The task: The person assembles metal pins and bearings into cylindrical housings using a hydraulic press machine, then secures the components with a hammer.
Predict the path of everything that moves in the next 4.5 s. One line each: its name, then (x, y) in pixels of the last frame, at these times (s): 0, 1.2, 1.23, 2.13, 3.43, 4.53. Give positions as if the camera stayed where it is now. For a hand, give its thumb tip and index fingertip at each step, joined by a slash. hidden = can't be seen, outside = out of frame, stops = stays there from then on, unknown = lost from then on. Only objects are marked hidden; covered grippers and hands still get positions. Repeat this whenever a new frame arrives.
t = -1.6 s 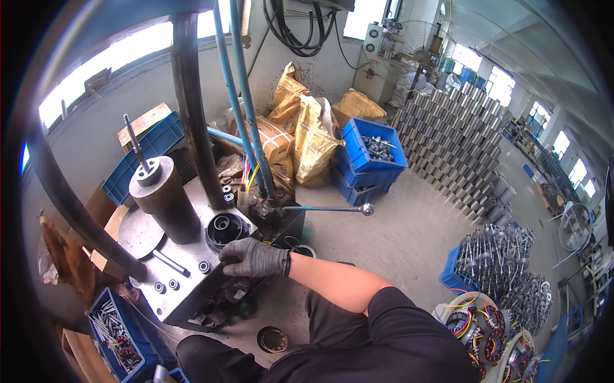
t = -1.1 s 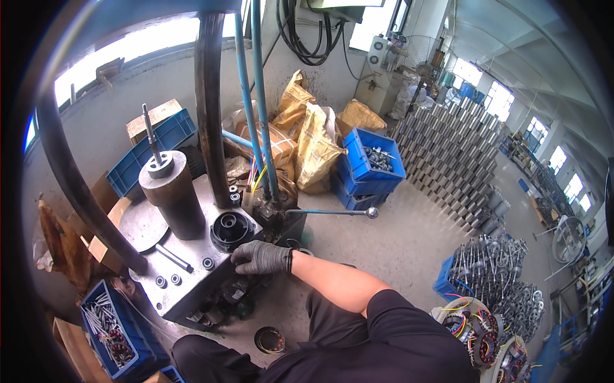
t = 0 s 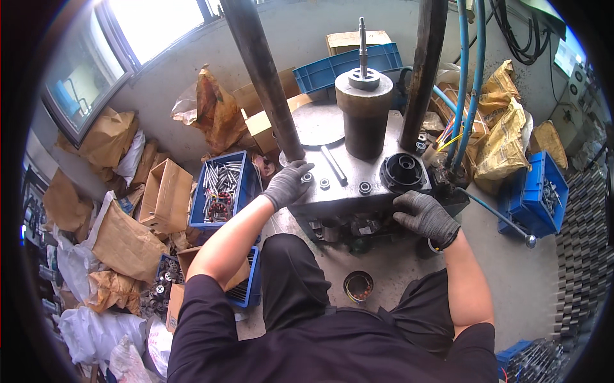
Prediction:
steel sleeve tube: (334, 165) (334, 165) (334, 165) (320, 109) (362, 26) (366, 20)
press lever with ball knob: (497, 214) (497, 214) (497, 214) (497, 214) (489, 207) (482, 228)
small ball bearing: (307, 178) (364, 51) (364, 51) (364, 51) hidden hidden
left hand: (310, 181)/(312, 168) (346, 63)/(334, 54) (340, 73)/(331, 67) (333, 121)/(319, 108) (364, 53)/(369, 45) (368, 49)/(367, 46)
right hand: (399, 218)/(398, 203) (404, 236)/(401, 220) (405, 236)/(402, 220) (408, 236)/(405, 221) (487, 215)/(492, 196) (489, 271)/(489, 269)

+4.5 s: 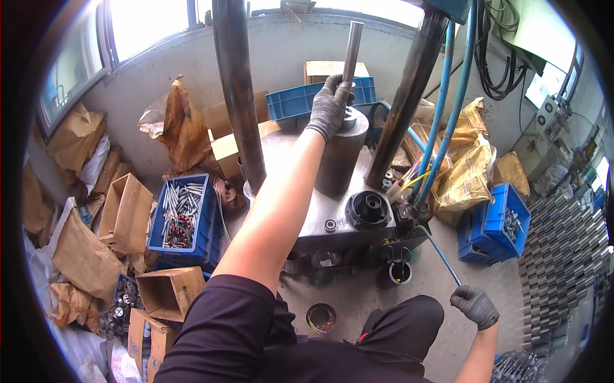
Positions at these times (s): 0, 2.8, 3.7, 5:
press lever with ball knob: (444, 260) (443, 253) (443, 256) (466, 226)
right hand: (453, 301)/(453, 299) (456, 285)/(450, 275) (457, 297)/(450, 289) (513, 195)/(515, 189)

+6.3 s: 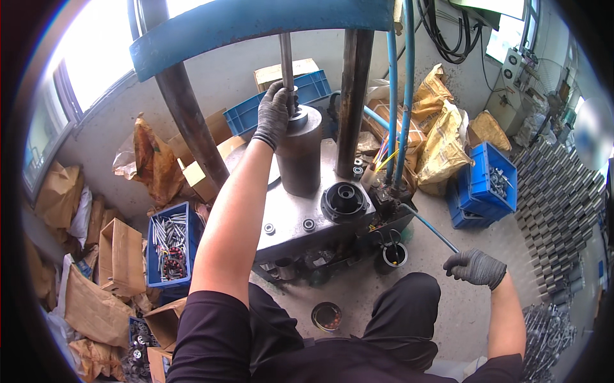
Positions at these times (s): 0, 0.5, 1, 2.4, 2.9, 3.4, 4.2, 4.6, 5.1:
press lever with ball knob: (434, 231) (434, 232) (433, 227) (433, 218) (442, 175) (456, 175) (444, 185) (449, 220) (449, 220)
left hand: (286, 89)/(293, 84) (287, 92)/(294, 87) (285, 97)/(295, 90) (287, 95)/(296, 90) (269, 96)/(279, 89) (250, 93)/(258, 88) (267, 191)/(269, 175) (262, 220)/(261, 220) (261, 211)/(256, 210)
right hand: (455, 271)/(447, 267) (455, 273)/(448, 271) (457, 264)/(449, 260) (467, 240)/(460, 232) (467, 120)/(468, 122) (460, 118)/(465, 126) (466, 141)/(468, 145) (402, 240)/(412, 232) (321, 252)/(321, 247)

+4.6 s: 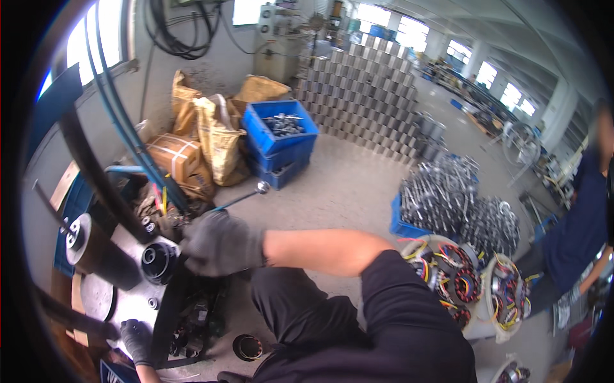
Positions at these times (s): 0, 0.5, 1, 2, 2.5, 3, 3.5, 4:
steel sleeve tube: (50, 204) (50, 204) (50, 204) (50, 204) (50, 204) (50, 204) (48, 198) (57, 193)
steel shaft with round metal hub: (73, 235) (73, 235) (73, 235) (73, 235) (73, 235) (73, 235) (77, 231) (85, 225)
ball bearing with dark seal: (153, 304) (153, 304) (153, 304) (153, 304) (153, 304) (156, 301) (155, 296) (111, 227)
left hand: (137, 325)/(136, 325) (132, 318)/(130, 320) (155, 302)/(153, 298) (173, 301)/(168, 289) (154, 306)/(147, 298) (147, 308)/(139, 302) (63, 214)/(58, 216) (80, 211)/(73, 211)
right hand: (194, 262)/(198, 249) (181, 313)/(180, 308) (169, 304)/(160, 297) (176, 301)/(165, 294) (173, 296)/(165, 291) (161, 304)/(156, 300) (161, 300)/(157, 293) (114, 238)/(113, 229)

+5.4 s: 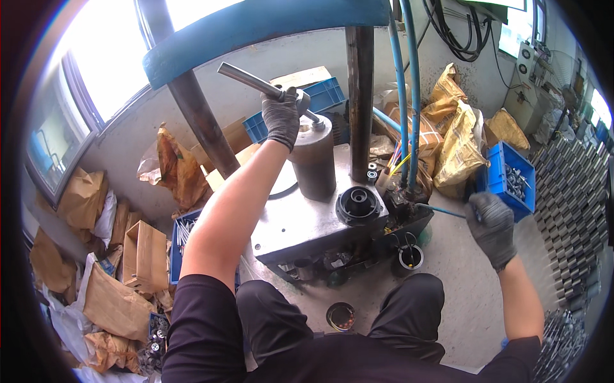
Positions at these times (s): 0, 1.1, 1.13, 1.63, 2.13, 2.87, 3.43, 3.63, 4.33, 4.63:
steel sleeve tube: (251, 80) (276, 55) (280, 55) (315, 44) (316, 45) (298, 47) (297, 47) (303, 45) (304, 45) (299, 46)
steel shaft with round metal hub: (304, 106) (307, 106) (310, 105) (317, 109) (319, 113) (314, 114) stops
press lever with ball knob: (451, 213) (453, 185) (455, 186) (458, 204) (450, 214) (440, 218) (440, 217) (440, 218) (444, 229) (442, 228)
left hand: (290, 88)/(278, 89) (313, 82)/(300, 79) (317, 81)/(303, 79) (334, 81)/(318, 74) (333, 80)/(317, 75) (321, 77)/(310, 77) (319, 75)/(309, 76) (323, 77)/(311, 78) (323, 77)/(312, 77) (318, 80)/(307, 76)
right hand: (472, 208)/(474, 202) (481, 136)/(479, 129) (483, 140)/(481, 133) (491, 175)/(490, 165) (474, 203)/(473, 182) (467, 240)/(460, 228) (468, 240)/(461, 228) (469, 241)/(461, 229) (467, 267)/(462, 261) (465, 275)/(458, 267)

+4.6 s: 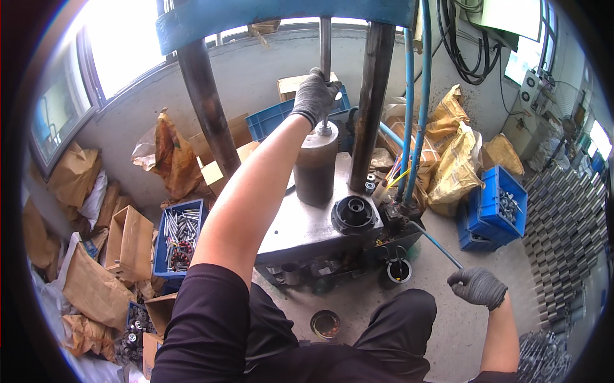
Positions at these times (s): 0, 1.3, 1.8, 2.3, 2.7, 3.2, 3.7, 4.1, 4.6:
press lever with ball knob: (439, 246) (447, 235) (438, 250) (440, 243) (440, 246) (442, 246) (451, 207) (438, 238) (440, 235)
right hand: (458, 292)/(452, 285) (463, 243)/(460, 230) (457, 297)/(451, 290) (461, 279)/(456, 271) (459, 286)/(453, 277) (461, 288)/(455, 281) (484, 158)/(486, 150) (462, 271)/(456, 263) (465, 251)/(460, 241)

